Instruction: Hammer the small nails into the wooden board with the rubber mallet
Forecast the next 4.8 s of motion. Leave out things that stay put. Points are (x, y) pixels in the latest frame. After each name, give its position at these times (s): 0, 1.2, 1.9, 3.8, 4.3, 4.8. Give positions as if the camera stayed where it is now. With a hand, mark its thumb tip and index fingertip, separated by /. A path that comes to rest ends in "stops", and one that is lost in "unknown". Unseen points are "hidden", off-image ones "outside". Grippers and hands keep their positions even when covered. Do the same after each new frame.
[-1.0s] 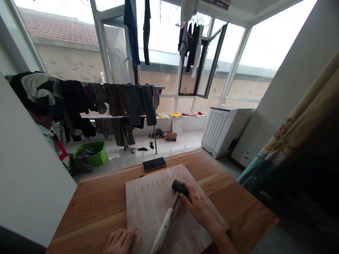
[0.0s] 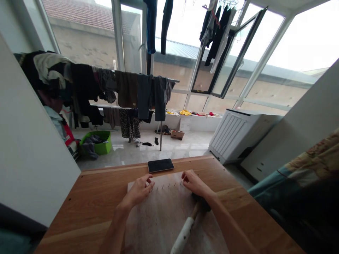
pale wooden board: (169, 220) (169, 220) (169, 220) (153, 231) outside (138, 240)
left hand: (154, 181)/(155, 179) (158, 185)/(161, 189) (152, 196)/(157, 196) unknown
right hand: (187, 182)/(182, 179) (172, 182)/(170, 186) (166, 183)/(164, 187) (201, 225)/(199, 211) (163, 250)/(157, 234) (192, 232)/(189, 225)

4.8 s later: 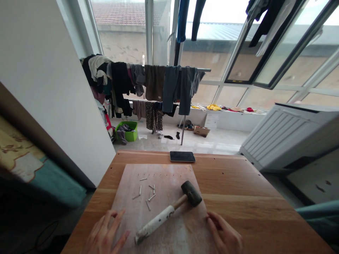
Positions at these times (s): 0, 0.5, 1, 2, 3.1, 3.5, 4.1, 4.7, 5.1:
pale wooden board: (159, 209) (183, 210) stops
black rubber mallet with white handle: (179, 204) (179, 204) (221, 217) (225, 205) (225, 206) (225, 207) (225, 207) (225, 193) (225, 202)
small silver nail: hidden hidden hidden hidden (202, 171) (201, 176) (203, 179) stops
left hand: (122, 229)/(125, 213) (172, 240)/(170, 223) (188, 249)/(191, 228) (206, 197)/(209, 189) (201, 173)/(204, 172) (201, 176)/(204, 176) (202, 180)/(206, 180) stops
right hand: (209, 221)/(206, 215) (229, 231)/(228, 226) (223, 218)/(211, 213) (224, 209)/(220, 203) (223, 209)/(220, 204) (223, 208)/(220, 203) (223, 208)/(219, 203) (223, 195)/(219, 188) (225, 206)/(221, 197)

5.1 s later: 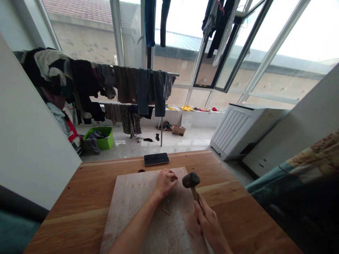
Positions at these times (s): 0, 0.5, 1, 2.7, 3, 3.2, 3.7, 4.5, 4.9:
black rubber mallet with white handle: (195, 197) (193, 199) (194, 200) hidden hidden (190, 203) stops
small silver nail: hidden (172, 197) (175, 193) (170, 179) stops
small silver nail: hidden hidden hidden hidden hidden (172, 196) (168, 191) (161, 179) (163, 178)
left hand: (176, 180)/(179, 180) (173, 204)/(172, 194) (172, 197)/(173, 197) (169, 180)/(170, 175) (170, 204)/(170, 199) (173, 205)/(174, 199) (164, 198)/(170, 195) (159, 183)/(160, 186) (161, 182)/(163, 184)

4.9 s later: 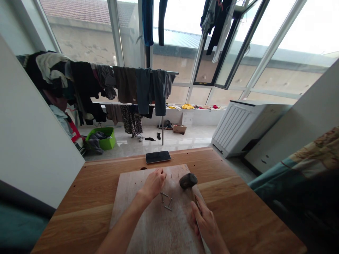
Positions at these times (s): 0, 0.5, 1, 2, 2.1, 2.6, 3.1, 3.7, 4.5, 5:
black rubber mallet with white handle: (193, 198) (192, 198) (176, 189) (185, 199) (185, 200) (185, 199) (185, 199) (176, 191) (171, 190) (185, 201)
small silver nail: hidden hidden hidden (165, 186) (161, 177) (158, 178) stops
left hand: (163, 179)/(165, 181) (164, 179)/(166, 179) (162, 180)/(166, 181) (164, 190)/(166, 192) (160, 181)/(162, 183) (156, 180)/(160, 182) (158, 179)/(159, 179) (159, 179)/(160, 180) (158, 179)/(160, 181) (169, 195)/(171, 191)
right hand: (191, 201)/(190, 195) (191, 201)/(189, 195) (174, 193)/(175, 185) unknown

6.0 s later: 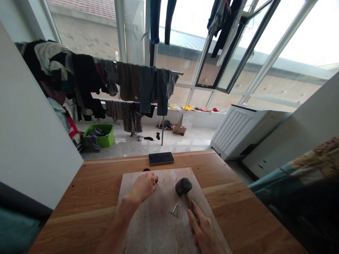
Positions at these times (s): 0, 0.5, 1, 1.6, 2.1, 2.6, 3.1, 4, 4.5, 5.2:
black rubber mallet with white handle: (189, 203) (188, 205) (173, 192) (186, 199) (192, 204) (192, 204) (192, 203) (192, 203) (190, 203) (163, 193)
small silver nail: (175, 208) (175, 208) (175, 208) (175, 208) (178, 203) (169, 192) (150, 177) (151, 179) (152, 181) (151, 183)
left hand: (154, 183)/(156, 186) (156, 183)/(160, 184) (156, 183)/(158, 184) (158, 185)/(159, 179) (178, 210)/(181, 202) (162, 197)/(168, 196) (145, 182)/(151, 182) (146, 184)/(152, 184) (150, 185)/(155, 180) (150, 185)/(152, 182)
right hand: (189, 209)/(188, 201) (188, 210)/(187, 201) (172, 196)/(170, 188) (185, 204)/(183, 196) (191, 211)/(190, 202) (192, 210)/(191, 202) (191, 208)/(190, 201) (191, 208)/(190, 201) (189, 209)/(189, 202) (160, 196)/(159, 187)

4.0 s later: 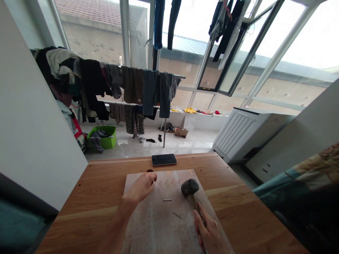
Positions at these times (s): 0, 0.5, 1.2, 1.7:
black rubber mallet with white handle: (195, 205) (193, 204) (166, 193) (176, 195)
left hand: (149, 184)/(156, 185) (154, 185)/(159, 181) (154, 185)/(155, 182) (156, 188)/(154, 180)
right hand: (194, 209)/(193, 203) (193, 210)/(192, 204) (164, 196)/(162, 188) (175, 201)/(174, 193)

